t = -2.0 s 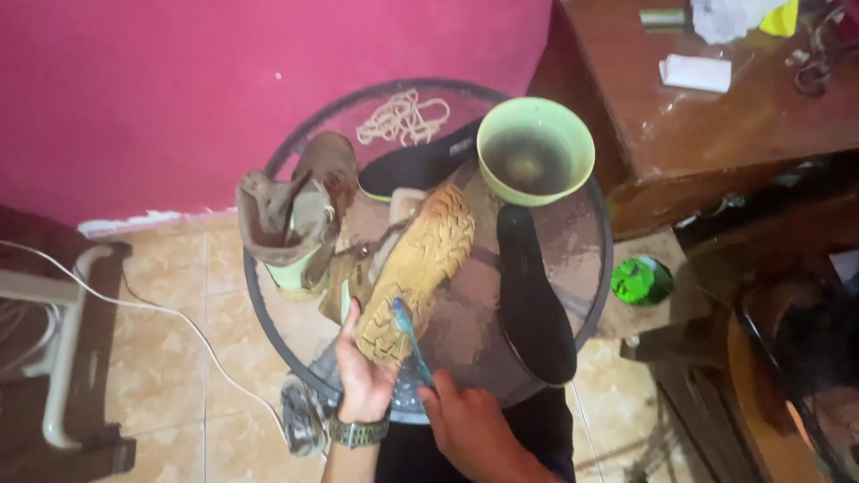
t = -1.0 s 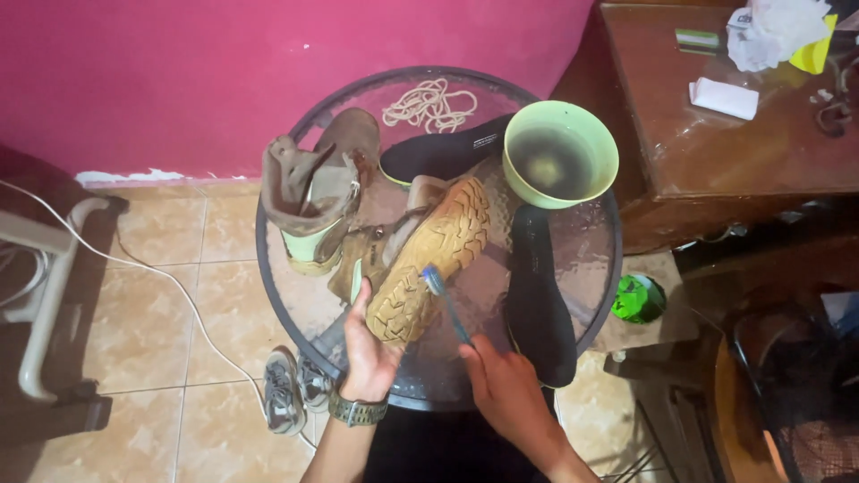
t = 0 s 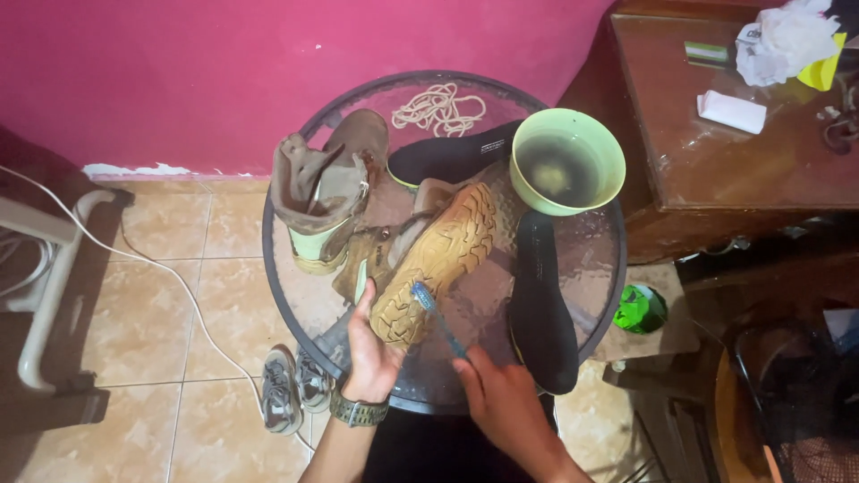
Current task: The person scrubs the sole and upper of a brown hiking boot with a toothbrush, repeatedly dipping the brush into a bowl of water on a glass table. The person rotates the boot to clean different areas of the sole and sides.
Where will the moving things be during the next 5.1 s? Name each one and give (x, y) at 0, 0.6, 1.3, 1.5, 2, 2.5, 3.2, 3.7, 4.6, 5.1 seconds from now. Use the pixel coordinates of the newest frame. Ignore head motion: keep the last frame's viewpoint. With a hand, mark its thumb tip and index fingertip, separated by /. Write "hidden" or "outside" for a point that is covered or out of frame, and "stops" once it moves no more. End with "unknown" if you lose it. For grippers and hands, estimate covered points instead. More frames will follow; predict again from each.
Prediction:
blue toothbrush: (442, 322) (423, 350) (427, 341) (428, 335) (418, 328) (445, 310) (437, 303) (445, 325) (434, 327) (429, 316)
left hand: (371, 282)/(409, 276) (373, 279)/(408, 276) (372, 278)/(397, 272) (373, 275)/(403, 269) (383, 289)/(400, 274) (394, 276)/(421, 278) (378, 269)/(413, 260) stops
right hand: (459, 367)/(469, 369) (444, 388)/(453, 388) (441, 387)/(448, 384) (442, 382)/(451, 379) (443, 367)/(447, 369) (471, 343)/(459, 315) (478, 330)/(457, 310) (478, 329)/(468, 311) (473, 331)/(468, 313) (472, 318)/(468, 300)

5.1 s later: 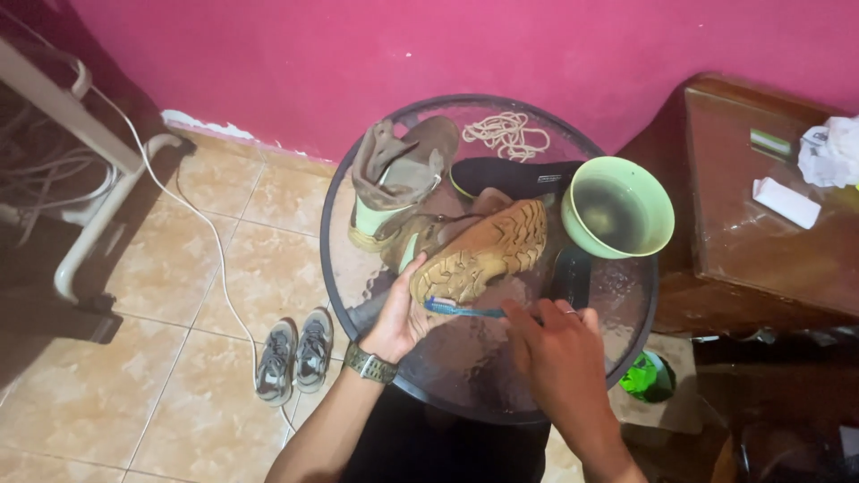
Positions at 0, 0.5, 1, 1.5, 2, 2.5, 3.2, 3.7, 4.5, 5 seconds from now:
blue toothbrush: (467, 311) (459, 314) (463, 304) (488, 289) (455, 312) (478, 306) (494, 298) (483, 302) (528, 274) (512, 281)
right hand: (508, 323)/(507, 306) (499, 325)/(499, 311) (503, 317)/(486, 296) (520, 309)/(514, 300) (495, 325)/(485, 308) (505, 320)/(500, 306) (524, 317)/(517, 301) (513, 321)/(506, 318) (536, 310)/(525, 303) (524, 319)/(516, 326)

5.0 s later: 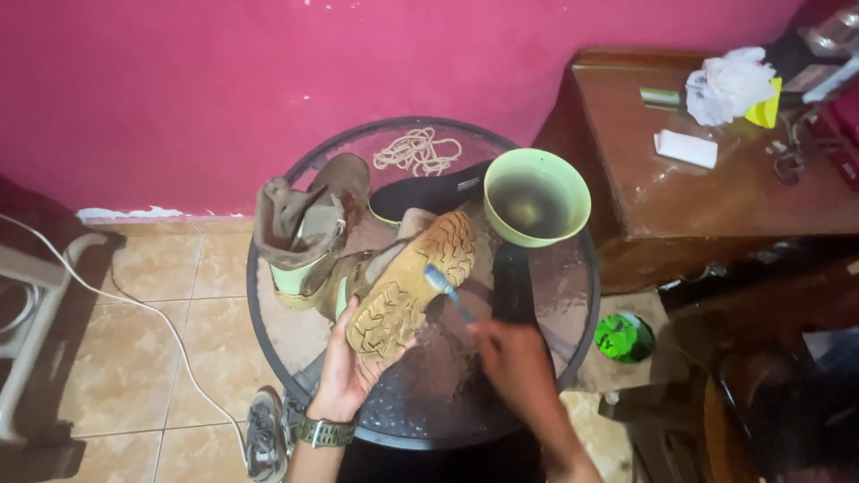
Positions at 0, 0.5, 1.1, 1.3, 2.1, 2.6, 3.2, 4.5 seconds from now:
brown hiking boot with tan sole: (403, 280) (403, 279) (403, 281) (404, 280) (403, 280) (387, 293) (378, 293) (379, 293)
blue toothbrush: (452, 297) (532, 210) (591, 224) (599, 206) (573, 234) (491, 284) (470, 291) (471, 278)
left hand: (353, 299)/(392, 294) (354, 299)/(390, 298) (354, 299)/(391, 298) (354, 299)/(391, 299) (355, 302)/(382, 295) (331, 319)/(357, 313) (325, 328)/(352, 316) (324, 329)/(346, 321)
right hand: (472, 331)/(469, 340) (544, 219)/(549, 219) (602, 245)/(601, 233) (611, 245)/(610, 229) (587, 265)/(585, 250) (511, 319)/(507, 295) (476, 342)/(472, 307) (474, 319)/(471, 296)

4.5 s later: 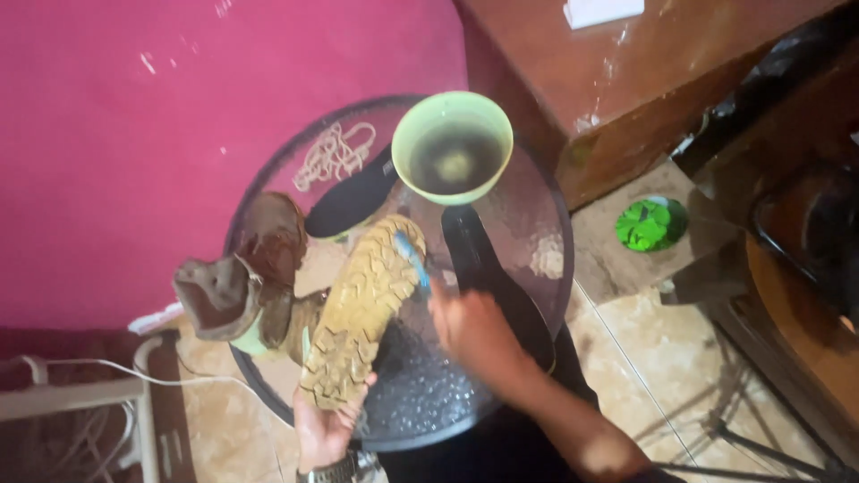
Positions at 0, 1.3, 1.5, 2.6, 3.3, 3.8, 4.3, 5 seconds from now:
blue toothbrush: (416, 264) (429, 246) (418, 255) (433, 281) (420, 279) (405, 292) (403, 301) (399, 315)
left hand: (315, 365)/(338, 347) (313, 367)/(339, 350) (314, 369)/(340, 350) (315, 369)/(340, 348) (318, 364)/(343, 343) (317, 366)/(344, 349) (321, 358)/(352, 340) (384, 378)/(298, 354)
right hand: (433, 305)/(427, 281) (437, 270)/(454, 313) (436, 286)/(437, 290) (475, 328)/(458, 309) (440, 322)/(438, 297) (426, 344)/(424, 311) (425, 350)/(417, 314) (423, 359)/(410, 325)

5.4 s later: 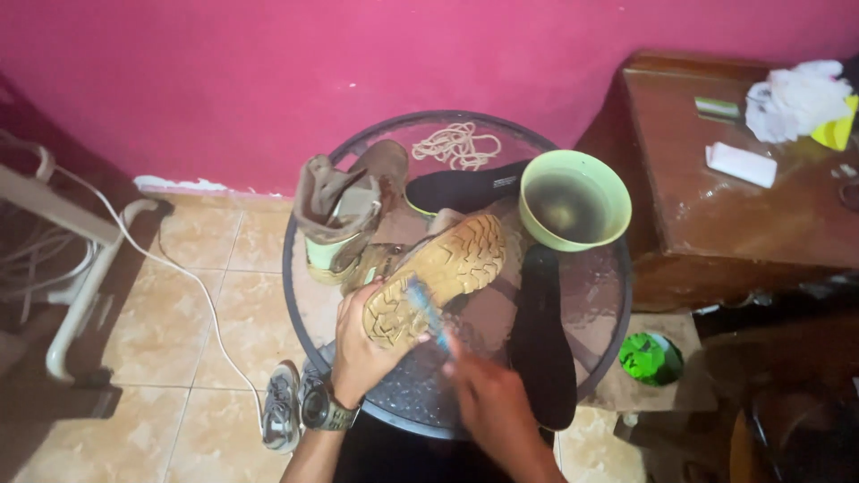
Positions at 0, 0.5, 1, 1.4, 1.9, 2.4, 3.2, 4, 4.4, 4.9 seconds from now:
blue toothbrush: (431, 317) (420, 327) (417, 318) (429, 300) (415, 318) (458, 293) (511, 271) (489, 281) (505, 245) (479, 274)
right hand: (448, 375)/(442, 346) (469, 378)/(441, 339) (459, 366)/(436, 335) (464, 345)/(453, 316) (461, 361)/(442, 348) (481, 337)/(477, 316) (519, 311)/(522, 296) (497, 330)/(497, 315) (509, 279)/(512, 284) (494, 319)/(497, 303)

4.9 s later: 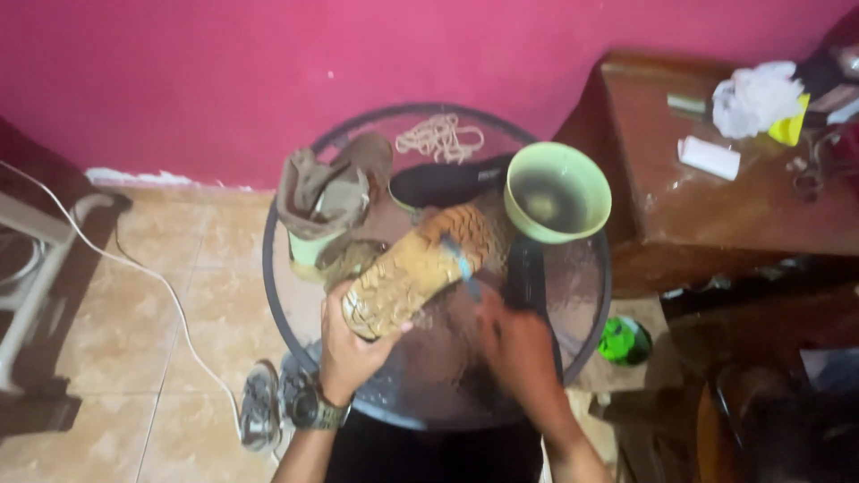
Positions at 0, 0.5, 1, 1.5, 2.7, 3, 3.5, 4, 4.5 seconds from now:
blue toothbrush: (464, 270) (425, 323) (425, 329) (441, 303) (443, 271) (449, 277) (564, 209) (627, 184) (602, 227)
right hand: (481, 314)/(482, 297) (447, 370)/(448, 344) (454, 376)/(449, 353) (459, 354)/(461, 329) (467, 311)/(463, 288) (478, 320)/(473, 290) (582, 225)/(585, 219) (644, 227)/(643, 217) (618, 253)/(618, 239)

